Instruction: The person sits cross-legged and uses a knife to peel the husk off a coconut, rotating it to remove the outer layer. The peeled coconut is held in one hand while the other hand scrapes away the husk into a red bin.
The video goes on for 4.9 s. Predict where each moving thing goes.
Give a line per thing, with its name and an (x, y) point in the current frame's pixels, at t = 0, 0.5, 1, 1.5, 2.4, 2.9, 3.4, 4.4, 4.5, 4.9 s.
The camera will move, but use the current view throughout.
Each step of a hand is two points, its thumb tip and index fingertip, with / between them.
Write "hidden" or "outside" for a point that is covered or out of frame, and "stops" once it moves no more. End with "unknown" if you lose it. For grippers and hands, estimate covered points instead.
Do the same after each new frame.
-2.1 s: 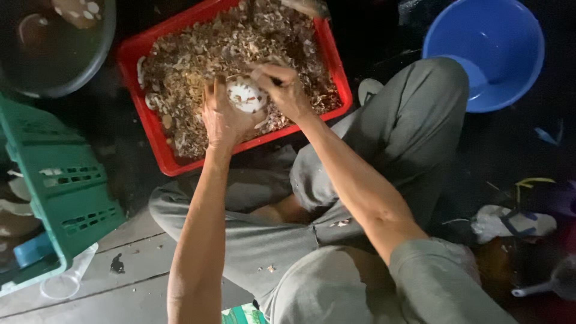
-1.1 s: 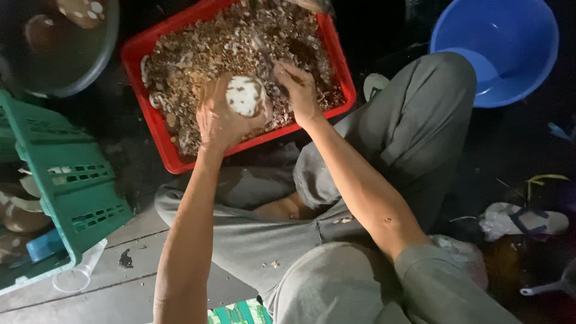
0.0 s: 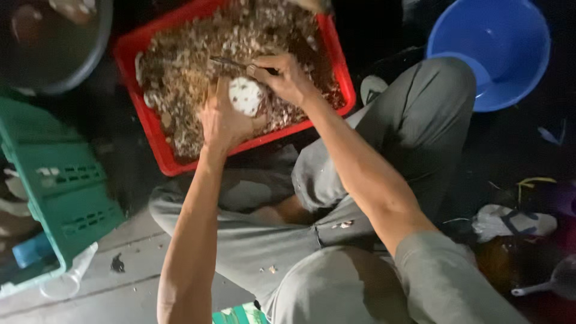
partly peeled coconut: (245, 95) (244, 99) (250, 103) (225, 89) (251, 100) (245, 101) (250, 105) (251, 106) (255, 101) (252, 97)
dark peeling knife: (241, 67) (257, 75) (267, 57) (264, 56) (255, 61) (223, 91) (226, 82) (266, 68) stops
left hand: (259, 118)/(227, 84) (261, 121)/(221, 78) (248, 141)/(255, 71) (242, 109)/(193, 55) (267, 127)/(229, 78) (262, 98)/(224, 81) (269, 110)/(220, 84) (267, 126)/(239, 76) (277, 137)/(244, 72) (271, 105)/(229, 78)
right hand: (242, 79)/(240, 71) (248, 78)/(243, 69) (275, 64)/(267, 64) (274, 62)/(267, 64) (265, 75)/(261, 68) (246, 90)/(248, 87) (248, 88)/(245, 84) (274, 77)/(269, 70) (276, 79)/(272, 71) (274, 81)/(267, 75)

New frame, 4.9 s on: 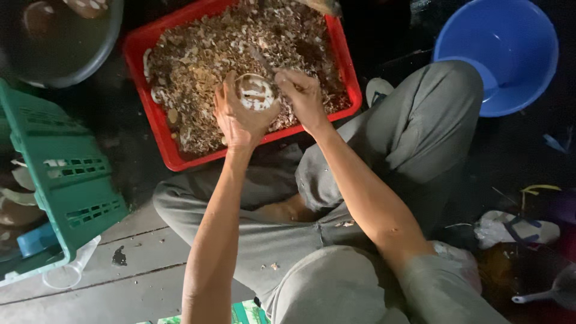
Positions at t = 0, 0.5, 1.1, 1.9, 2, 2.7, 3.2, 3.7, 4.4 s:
dark peeling knife: (267, 67) (277, 74) (235, 76) (244, 67) (236, 84) (230, 86) (244, 78) (282, 64) (268, 70)
left hand: (273, 103)/(230, 73) (276, 107)/(214, 69) (280, 98)/(238, 72) (279, 110)/(238, 80) (277, 105)/(236, 72) (235, 83)/(234, 78) (271, 84)/(230, 73) (281, 113)/(210, 75) (279, 119)/(225, 65)
right hand: (276, 79)/(270, 73) (271, 74)/(265, 66) (249, 81)/(256, 82) (246, 76)/(244, 69) (251, 78)/(249, 73) (256, 84)/(256, 79) (263, 82)/(260, 72) (286, 70)/(283, 64) (281, 80)/(277, 71)

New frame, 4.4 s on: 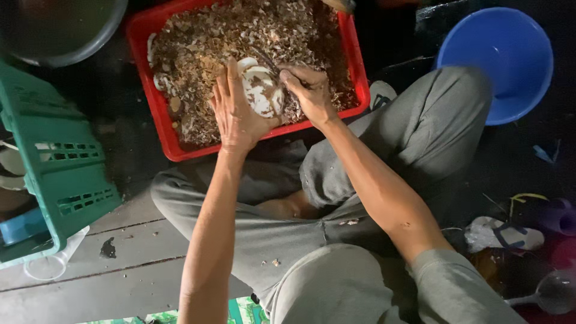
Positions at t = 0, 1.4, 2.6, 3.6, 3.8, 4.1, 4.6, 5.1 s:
dark peeling knife: (272, 67) (250, 68) (277, 60) (242, 94) (246, 83) (272, 83) (271, 61) (254, 65)
left hand: (280, 117)/(230, 59) (283, 112)/(249, 77) (287, 110)/(241, 61) (276, 88)/(255, 72) (275, 92)/(239, 61) (278, 100)/(245, 75) (277, 110)/(226, 59) (283, 101)/(252, 68)
right hand: (284, 78)/(281, 68) (257, 81)/(258, 76) (281, 73)/(275, 67) (265, 94)/(257, 85) (266, 88)/(262, 83) (270, 77)/(265, 68) (283, 78)/(279, 69) (266, 85)/(263, 83)

